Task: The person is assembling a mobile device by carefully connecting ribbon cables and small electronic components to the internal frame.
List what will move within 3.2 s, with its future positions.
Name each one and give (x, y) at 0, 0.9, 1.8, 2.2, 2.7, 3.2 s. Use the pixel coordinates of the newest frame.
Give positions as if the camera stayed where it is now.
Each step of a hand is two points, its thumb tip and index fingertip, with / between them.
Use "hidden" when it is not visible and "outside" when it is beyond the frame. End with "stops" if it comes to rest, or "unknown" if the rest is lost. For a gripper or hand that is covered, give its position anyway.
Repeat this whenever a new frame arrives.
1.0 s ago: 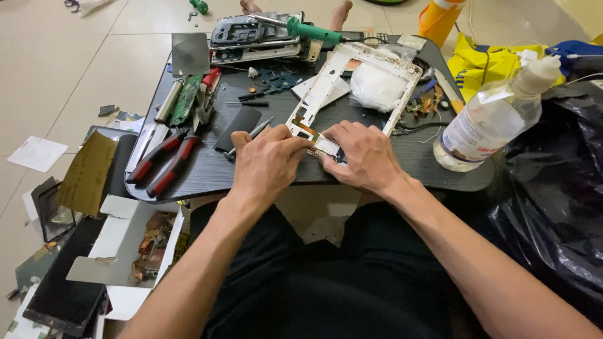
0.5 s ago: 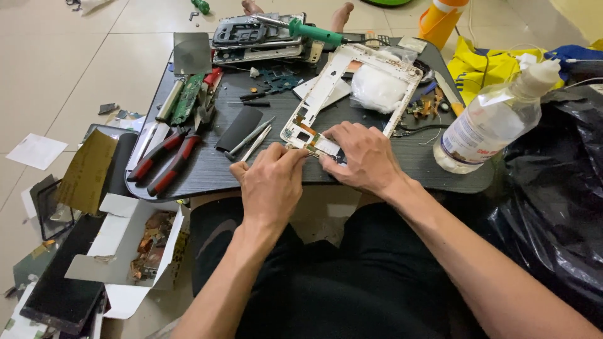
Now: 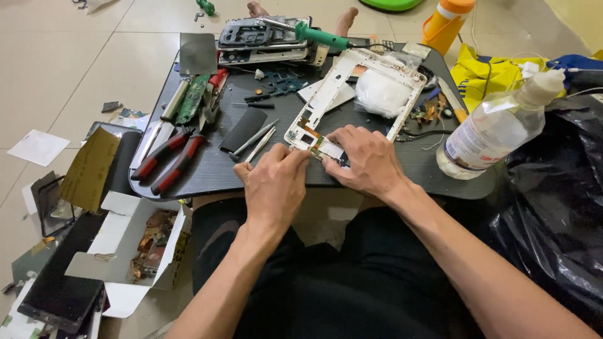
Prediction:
metal tweezers with dark handle: hidden (304, 158) (285, 175) (283, 171) (295, 161) (294, 163)
left hand: (304, 159)/(308, 157) (304, 160)/(309, 157) (290, 182)/(292, 173) (291, 176)/(289, 167) (294, 166)/(300, 158) (300, 164)/(303, 161)

